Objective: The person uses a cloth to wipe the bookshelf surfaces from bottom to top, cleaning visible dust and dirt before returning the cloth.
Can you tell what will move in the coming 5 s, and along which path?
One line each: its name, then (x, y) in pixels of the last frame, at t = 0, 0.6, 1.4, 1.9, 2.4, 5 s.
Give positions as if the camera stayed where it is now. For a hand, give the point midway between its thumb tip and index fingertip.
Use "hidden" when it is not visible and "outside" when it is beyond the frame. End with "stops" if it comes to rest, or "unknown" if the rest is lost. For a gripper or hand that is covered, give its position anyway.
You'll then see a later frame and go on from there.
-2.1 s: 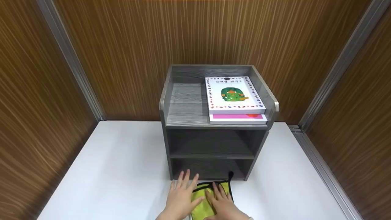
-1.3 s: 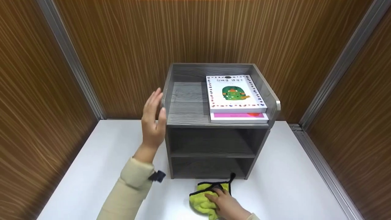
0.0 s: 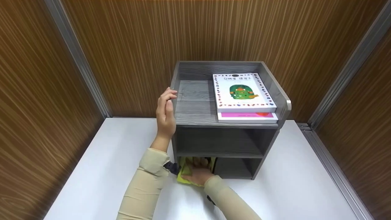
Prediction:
yellow-green cloth with black trim: (195, 170) (223, 167) (225, 167) (204, 166) (198, 167) hidden
right hand: (188, 166) (217, 161) (219, 159) (198, 157) (192, 159) unknown

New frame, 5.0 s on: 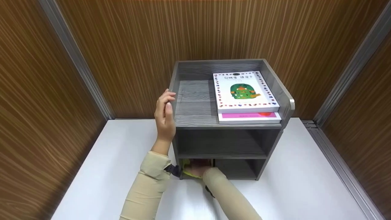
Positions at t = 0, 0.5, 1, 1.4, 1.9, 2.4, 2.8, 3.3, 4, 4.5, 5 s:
yellow-green cloth with black trim: hidden hidden (227, 165) (235, 167) (236, 170) (231, 165) (231, 165) (218, 167) (199, 170) (210, 171) (236, 172)

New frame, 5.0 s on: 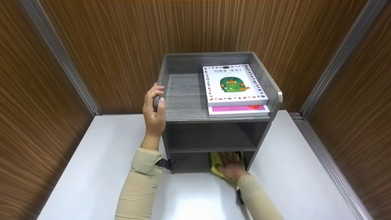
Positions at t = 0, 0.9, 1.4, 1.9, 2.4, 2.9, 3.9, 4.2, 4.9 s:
yellow-green cloth with black trim: (226, 164) (225, 164) (224, 163) (214, 163) (198, 164) (189, 165) (219, 163) (226, 163) (221, 162)

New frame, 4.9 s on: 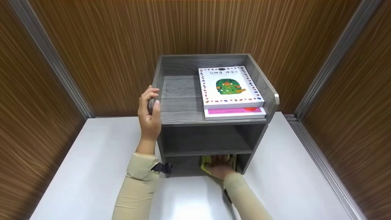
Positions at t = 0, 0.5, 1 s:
yellow-green cloth with black trim: (218, 164) (190, 166) (185, 167)
right hand: (210, 157) (184, 159) (176, 160)

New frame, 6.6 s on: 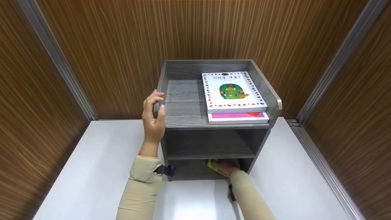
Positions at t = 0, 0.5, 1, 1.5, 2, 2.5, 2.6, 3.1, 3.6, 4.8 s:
yellow-green cloth with black trim: (221, 165) (224, 167) (223, 168) (222, 169) (205, 171) (187, 173) (187, 173) (192, 173) (223, 171) (220, 167)

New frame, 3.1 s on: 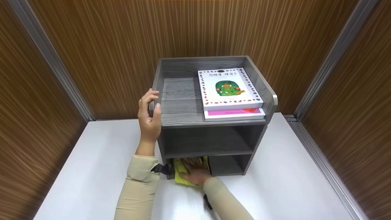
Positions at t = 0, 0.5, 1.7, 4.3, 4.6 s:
yellow-green cloth with black trim: (191, 170) (221, 168) (219, 164) hidden (214, 162)
right hand: (184, 164) (214, 158) (215, 154) unknown

